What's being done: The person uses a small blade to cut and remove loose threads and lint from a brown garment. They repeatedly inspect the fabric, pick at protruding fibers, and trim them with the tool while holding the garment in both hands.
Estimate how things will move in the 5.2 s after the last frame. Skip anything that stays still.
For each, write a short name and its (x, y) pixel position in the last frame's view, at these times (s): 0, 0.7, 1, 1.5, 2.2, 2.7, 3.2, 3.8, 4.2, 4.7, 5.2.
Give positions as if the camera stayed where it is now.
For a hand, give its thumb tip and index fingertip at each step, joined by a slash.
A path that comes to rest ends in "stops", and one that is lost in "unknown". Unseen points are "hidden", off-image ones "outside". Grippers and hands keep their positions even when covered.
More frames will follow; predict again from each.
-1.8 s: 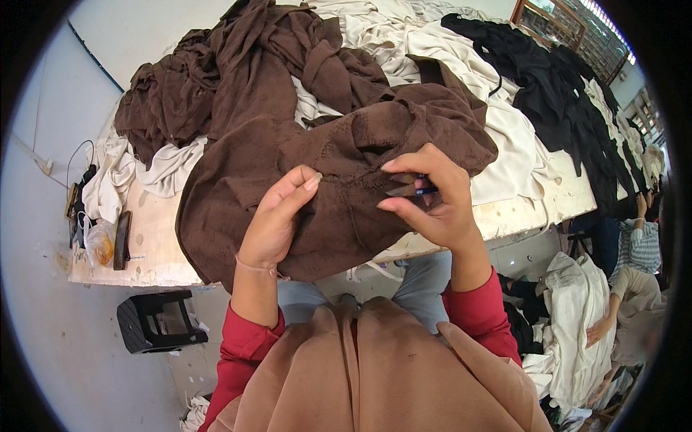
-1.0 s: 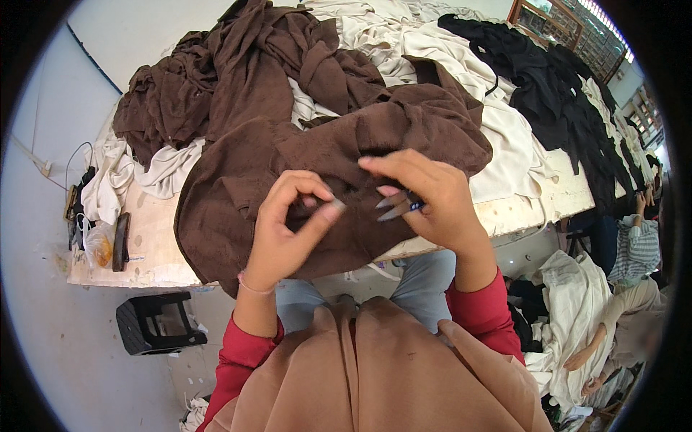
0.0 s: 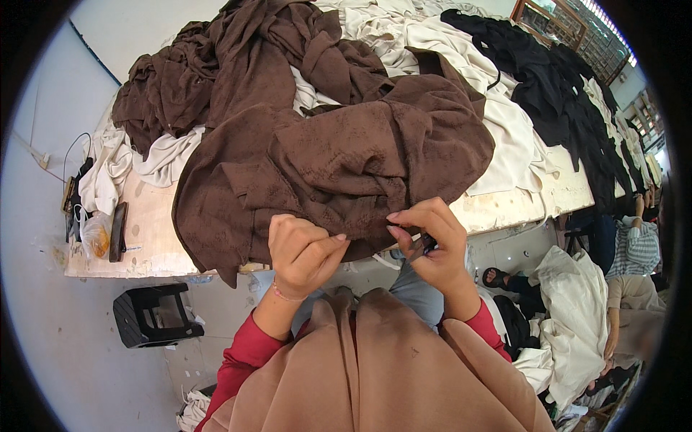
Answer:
brown garment: (335, 173) (333, 174) (336, 170) (336, 170) (332, 171) (322, 160) (317, 168) stops
blue-handled thread snips: (422, 246) (445, 173) (476, 196) (544, 247) (512, 242) (353, 224) (400, 224) (415, 212) (356, 209) (384, 215) (356, 210)
left hand: (345, 237)/(340, 241) (376, 280)/(368, 278) (398, 290)/(399, 280) (398, 284)/(402, 277) (255, 179)/(246, 176) (289, 195)/(279, 191) (289, 196)/(265, 181) (296, 199)/(270, 182) stops
right hand: (395, 229)/(393, 218) (412, 162)/(426, 159) (452, 176)/(456, 187) (526, 231)/(533, 251) (488, 241)/(485, 209) (321, 219)/(302, 191) (342, 235)/(343, 217) (356, 235)/(359, 222) (350, 222)/(350, 195) (355, 225)/(349, 204) (356, 222)/(353, 201)

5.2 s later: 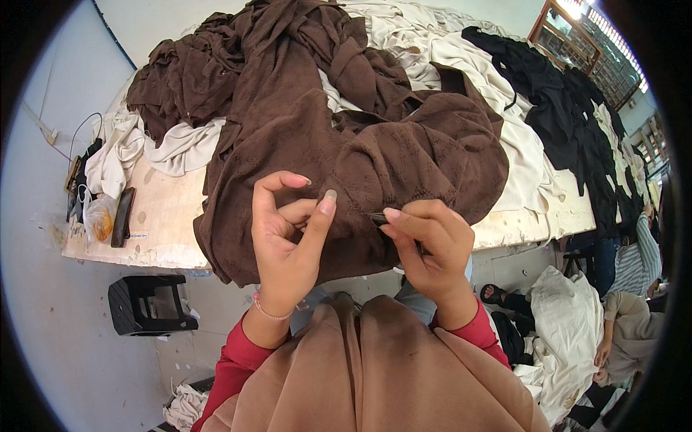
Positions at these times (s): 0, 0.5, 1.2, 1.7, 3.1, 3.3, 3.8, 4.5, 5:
brown garment: (346, 173) (345, 171) (346, 172) (347, 171) (349, 177) (346, 177) (344, 163) (330, 164) (346, 164)
blue-handled thread snips: (384, 218) (443, 241) (439, 223) (377, 215) (403, 233) (500, 269) (483, 220) (470, 228) (486, 220)
left hand: (326, 201)/(296, 181) (330, 201)/(300, 181) (336, 204)/(304, 182) (341, 207)/(305, 183) (341, 211)/(312, 186) (308, 188)/(283, 167) (214, 122)/(212, 113) (274, 258)/(262, 266) (309, 216)/(312, 181)
right hand: (381, 230)/(384, 209) (389, 252)/(399, 239) (398, 239)/(405, 217) (376, 227)/(387, 206) (371, 235)/(378, 218) (454, 276)/(457, 259) (461, 209)/(465, 188) (450, 228)/(444, 208) (466, 209)/(470, 190)

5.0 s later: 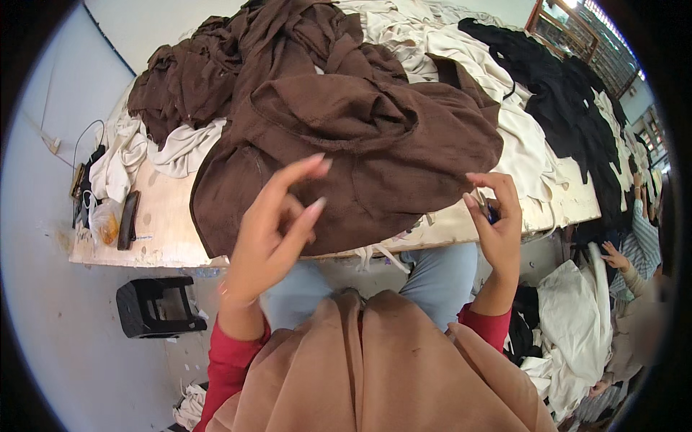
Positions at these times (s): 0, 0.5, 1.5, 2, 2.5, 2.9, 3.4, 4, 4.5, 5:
brown garment: (344, 157) (301, 132) (304, 111) (320, 181) (345, 179) (327, 196) (325, 190) (312, 183) (314, 197) (319, 197)
blue-handled thread snips: (488, 208) (510, 211) (535, 191) (451, 173) (561, 206) (481, 213) (433, 216) (330, 201) (372, 180) (374, 180)
left hand: (309, 209)/(311, 175) (104, 191)/(102, 174) (88, 121)/(93, 121) (206, 170)/(191, 159) (203, 179)/(197, 176) (272, 212)/(280, 179) (326, 191)/(319, 207) (311, 196)/(306, 211) (307, 178)/(300, 178) (318, 168)/(304, 168)
right hand: (467, 198)/(470, 179) (490, 199)/(493, 184) (519, 188)/(511, 177) (434, 170)/(445, 155) (548, 190)/(547, 191) (464, 216)/(463, 193) (417, 223)/(419, 204) (332, 211)/(353, 205) (360, 187)/(377, 181) (361, 184)/(379, 183)

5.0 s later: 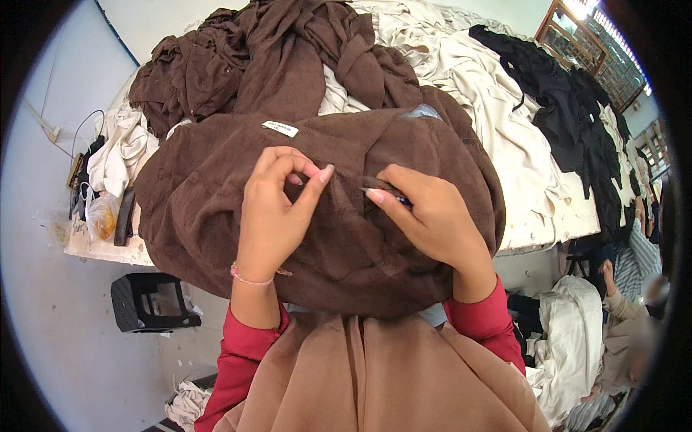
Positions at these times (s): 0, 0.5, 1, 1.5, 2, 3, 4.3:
brown garment: (327, 205) (320, 205) (321, 191) (320, 197) (326, 197) (346, 209) (337, 198)
blue-handled thread snips: (385, 191) (354, 172) (345, 205) (387, 186) (506, 192) (464, 200) (424, 246)
left hand: (327, 175)/(312, 174) (316, 176)/(297, 178) (327, 201)/(314, 203) (326, 220)/(311, 221) (325, 245)/(320, 234) (378, 197)/(373, 182) (355, 237)/(357, 228)
right hand: (372, 195)/(389, 194) (359, 176)/(375, 177) (349, 214)/(368, 205) (375, 192)/(393, 183) (486, 183)/(489, 178) (458, 205)/(454, 180) (406, 240)/(399, 224)

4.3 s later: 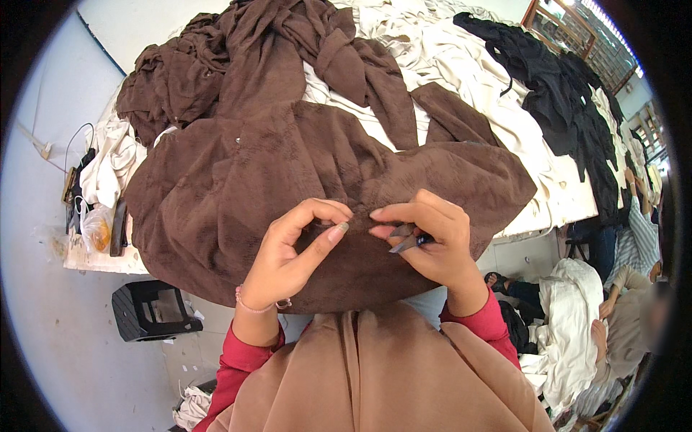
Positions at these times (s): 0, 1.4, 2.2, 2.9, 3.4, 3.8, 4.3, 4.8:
blue-handled thread snips: (411, 239) (404, 251) (433, 236) (399, 238) (419, 269) (432, 250) (383, 238) (384, 236)
left hand: (339, 233)/(341, 224) (343, 243)/(326, 261) (350, 245)/(336, 252) (347, 244)/(334, 255) (347, 248)/(333, 254) (345, 250)/(332, 257) stops
right hand: (393, 233)/(383, 217) (379, 244)/(369, 223) (411, 260)/(422, 223) (400, 249)/(393, 231) (381, 261)/(380, 238) (407, 256)/(405, 240) (388, 254)/(390, 229) (390, 251)/(390, 227)

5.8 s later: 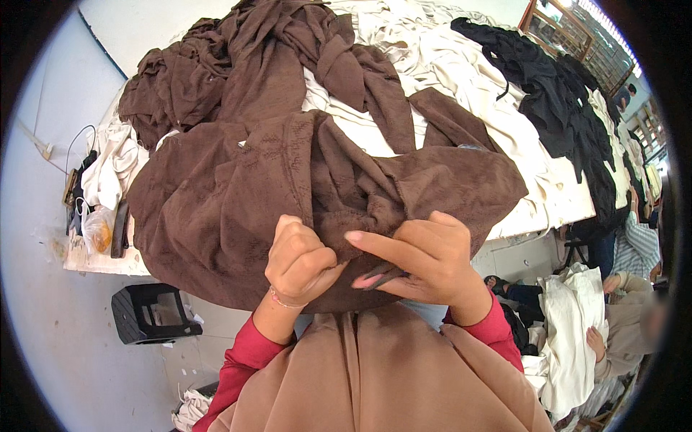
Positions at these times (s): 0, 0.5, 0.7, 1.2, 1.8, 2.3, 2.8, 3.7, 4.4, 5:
blue-handled thread snips: (384, 274) (406, 241) (408, 270) (441, 307) (402, 265) (430, 256) (413, 265) hidden (408, 199) (400, 203)
left hand: (349, 253)/(332, 257) (352, 255)/(331, 263) (348, 257)/(333, 264) (348, 259)/(325, 271) (349, 256)/(330, 266) (341, 289)/(333, 285) (337, 298)/(327, 291) (332, 298)/(320, 293) (313, 232)/(297, 222) (247, 183)/(241, 187)
right hand: (367, 277)/(358, 242) (387, 266)/(392, 223) (384, 283)/(377, 235) (414, 325)/(410, 298) (381, 275)/(386, 265) (391, 266)/(386, 253) (370, 269)/(373, 260) (545, 342)/(515, 336) (386, 196)/(390, 160) (378, 203)/(382, 173)

